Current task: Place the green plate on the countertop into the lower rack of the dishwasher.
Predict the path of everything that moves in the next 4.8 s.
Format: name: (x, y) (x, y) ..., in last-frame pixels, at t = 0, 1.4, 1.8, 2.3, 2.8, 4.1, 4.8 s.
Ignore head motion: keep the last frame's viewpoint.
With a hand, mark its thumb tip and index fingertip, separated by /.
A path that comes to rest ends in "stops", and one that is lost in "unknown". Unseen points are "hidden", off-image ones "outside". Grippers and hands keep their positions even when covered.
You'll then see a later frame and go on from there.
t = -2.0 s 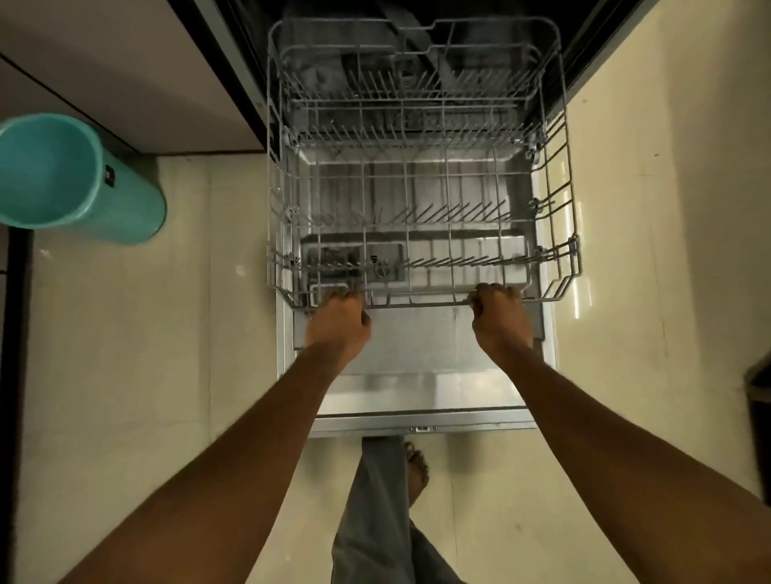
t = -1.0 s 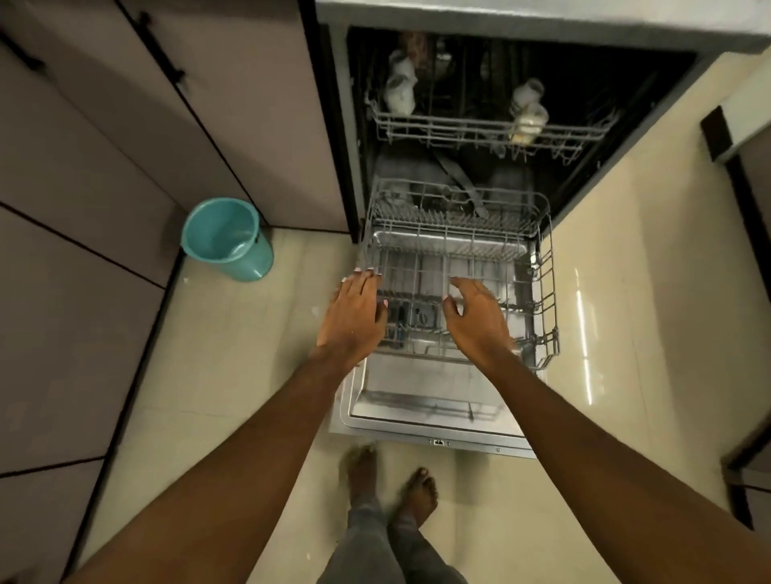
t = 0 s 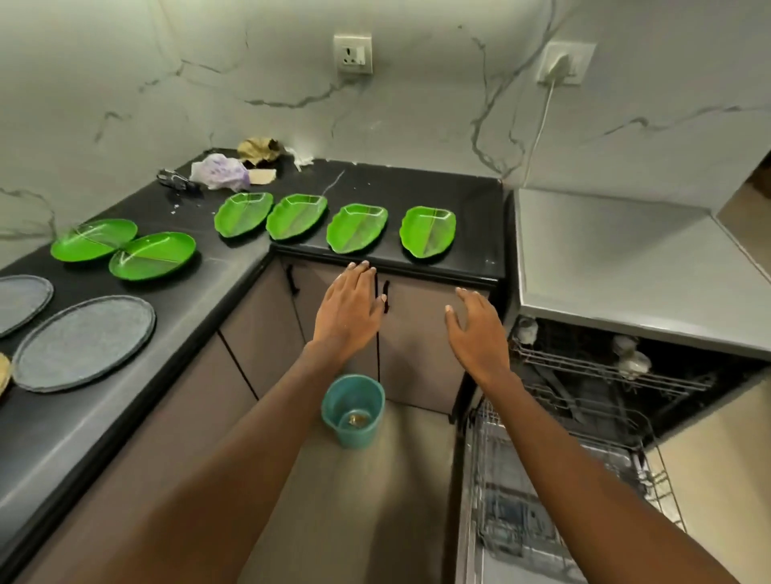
green leaf-shaped plate: (428, 231) (426, 235) (425, 227) (415, 281) (480, 399) (765, 523) (673, 465)
green leaf-shaped plate: (357, 228) (357, 219) (364, 202) (362, 244) (409, 382) (682, 478) (613, 458)
left hand: (381, 293)/(370, 264) (378, 231)/(371, 228) (370, 209)/(369, 210) (356, 253)/(350, 254) (405, 364)/(397, 364) (672, 468)/(656, 467) (607, 452)/(596, 449)
right hand: (450, 308)/(459, 291) (440, 233)/(455, 227) (443, 220)/(449, 220) (436, 272)/(442, 275) (509, 394)/(518, 401) outside (693, 469)/(696, 470)

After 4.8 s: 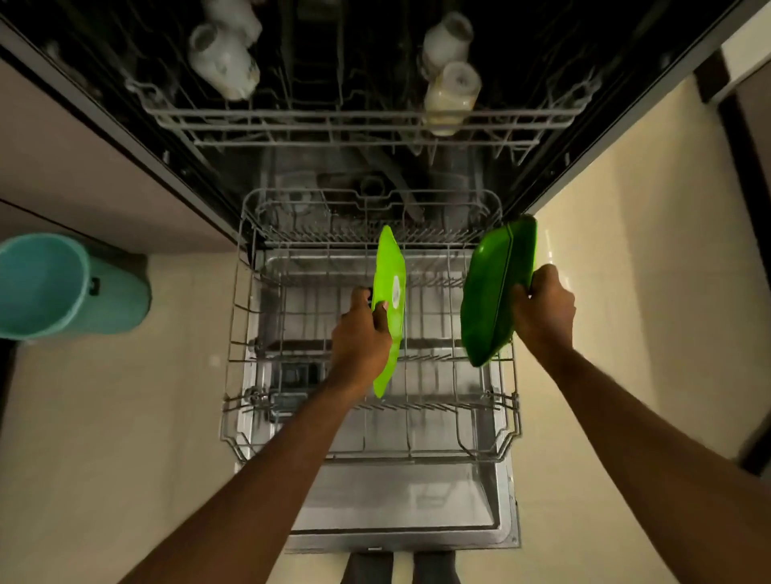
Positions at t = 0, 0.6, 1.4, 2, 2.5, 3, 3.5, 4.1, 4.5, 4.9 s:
green leaf-shaped plate: (496, 289) (489, 245) (471, 249) (478, 244) stops
green leaf-shaped plate: (389, 307) (379, 318) (362, 315) (372, 263) (466, 256) (467, 250) (453, 256) stops
left hand: (380, 299)/(371, 294) (374, 307)/(369, 306) (364, 328)/(362, 311) (373, 305)/(375, 296) (376, 295)/(364, 288) (362, 304)/(353, 306) (363, 305)/(357, 307) (342, 306)/(338, 297) (206, 409)/(215, 372) unknown
right hand: (527, 287)/(532, 288) (498, 239)/(506, 230) (466, 251)/(492, 238) (383, 255)/(390, 277) (480, 228)/(488, 240) (469, 225)/(479, 235) (460, 238)/(472, 235) (458, 266)/(446, 263) (405, 353)/(403, 332) unknown

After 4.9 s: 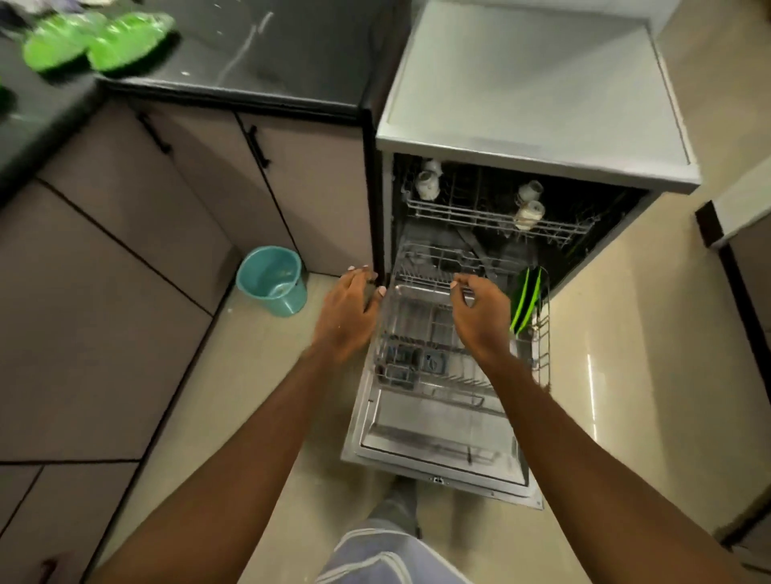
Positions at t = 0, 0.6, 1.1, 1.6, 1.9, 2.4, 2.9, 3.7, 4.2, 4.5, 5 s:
green leaf-shaped plate: (129, 41) (129, 41) (129, 41) (129, 41) (129, 41) (133, 44) (125, 38) (106, 79) (160, 160) (213, 193) (328, 281)
green leaf-shaped plate: (63, 41) (63, 41) (63, 41) (63, 41) (63, 41) (64, 36) (42, 15) (12, 66) (79, 142) (146, 176) (267, 268)
left hand: (380, 288)/(371, 273) (109, 226)/(105, 210) outside outside (33, 12)/(29, 6) (76, 52)/(70, 50) (36, 29)/(31, 24) outside (14, 113)/(30, 129) (105, 155)/(107, 167) (238, 246)/(233, 260)
right hand: (455, 284)/(455, 278) (209, 208)/(215, 198) (54, 83)/(66, 75) (64, 16)/(70, 8) outside (144, 37)/(155, 26) (131, 27)/(142, 31) (112, 56)/(124, 65) (174, 139)/(179, 149) (228, 177)/(234, 188) (350, 266)/(353, 276)

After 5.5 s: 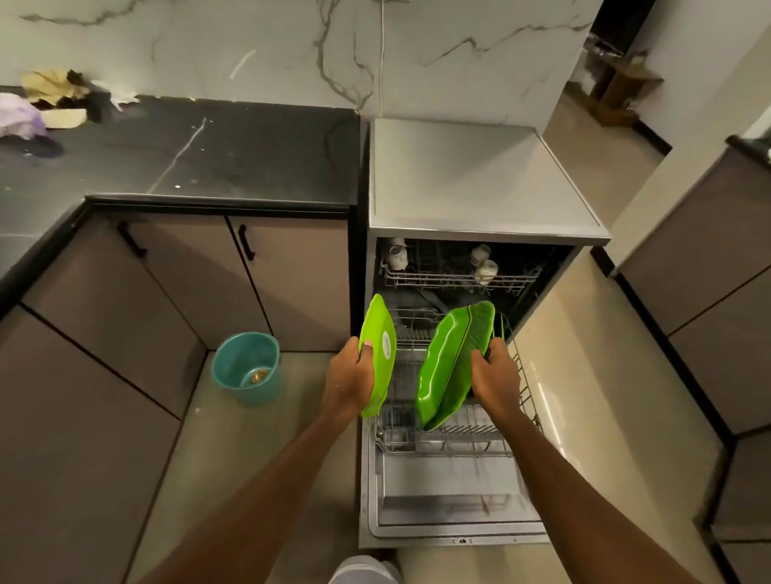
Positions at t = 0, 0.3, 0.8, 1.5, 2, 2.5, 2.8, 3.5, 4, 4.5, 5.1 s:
green leaf-shaped plate: (454, 364) (465, 339) (483, 350) (493, 362) (488, 331) (483, 329) (477, 332) (481, 326) stops
green leaf-shaped plate: (377, 353) (403, 331) (429, 326) (452, 349) (449, 350) (443, 346) (439, 348) (440, 348) (465, 340) (479, 333) (469, 338)
left hand: (367, 340)/(367, 360) (395, 321)/(393, 341) (426, 327)/(424, 339) (450, 355)/(448, 361) (446, 362)/(447, 362) (443, 360)/(441, 362) (440, 361)/(436, 365) (442, 363)/(434, 365) (454, 355)/(443, 355) (448, 371)/(439, 371) (442, 372)/(435, 372)
right hand: (476, 351)/(476, 356) (484, 339)/(485, 342) (496, 359)/(496, 356) (502, 371)/(504, 372) (493, 334)/(496, 333) (487, 327)/(488, 324) (483, 333)/(486, 330) (446, 334)/(444, 351) (473, 327)/(476, 333) (482, 319)/(487, 326) (476, 330)/(475, 334)

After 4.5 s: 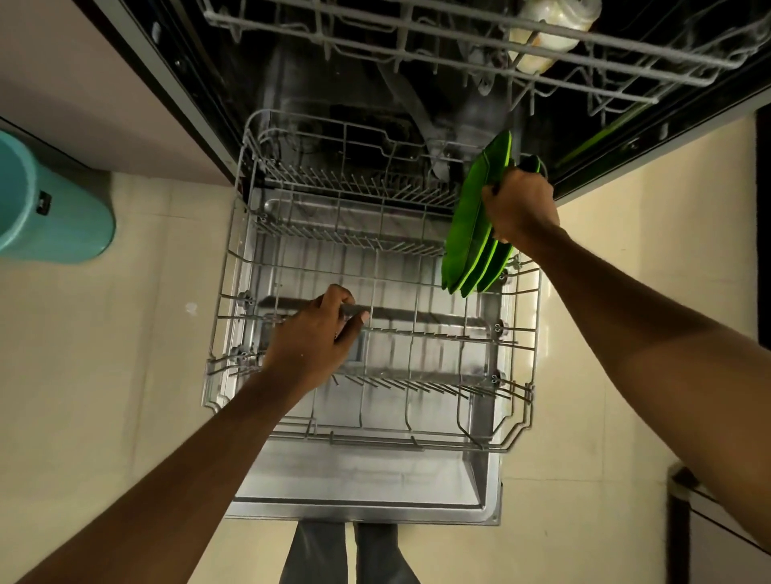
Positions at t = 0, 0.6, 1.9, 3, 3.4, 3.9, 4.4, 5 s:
green leaf-shaped plate: (473, 213) (450, 213) stops
right hand: (490, 181)/(498, 198) (471, 199)/(467, 207) unknown

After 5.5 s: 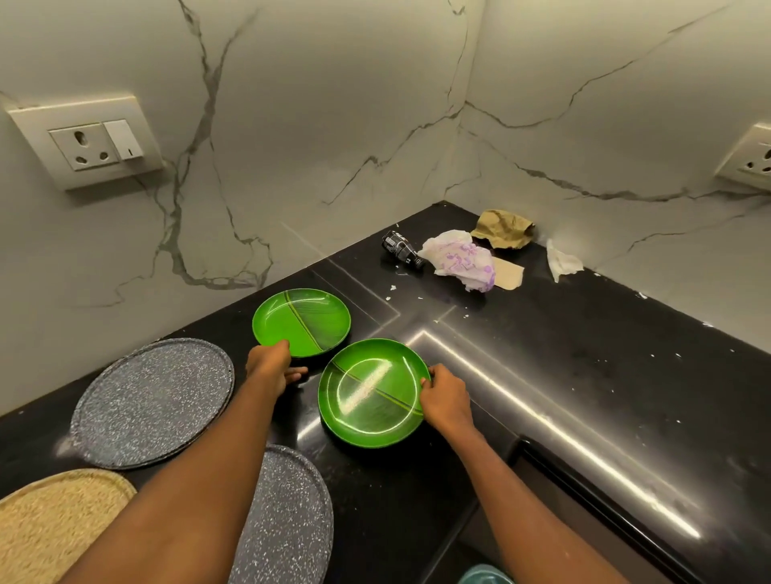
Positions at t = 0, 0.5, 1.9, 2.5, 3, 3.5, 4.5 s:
round green plate: (375, 393) (439, 406) outside hidden hidden hidden outside
round green plate: (301, 321) (361, 355) outside outside hidden outside outside
left hand: (285, 348)/(282, 353) (329, 355)/(324, 361) outside outside unknown
right hand: (425, 381)/(425, 380) (503, 389)/(500, 379) outside unknown

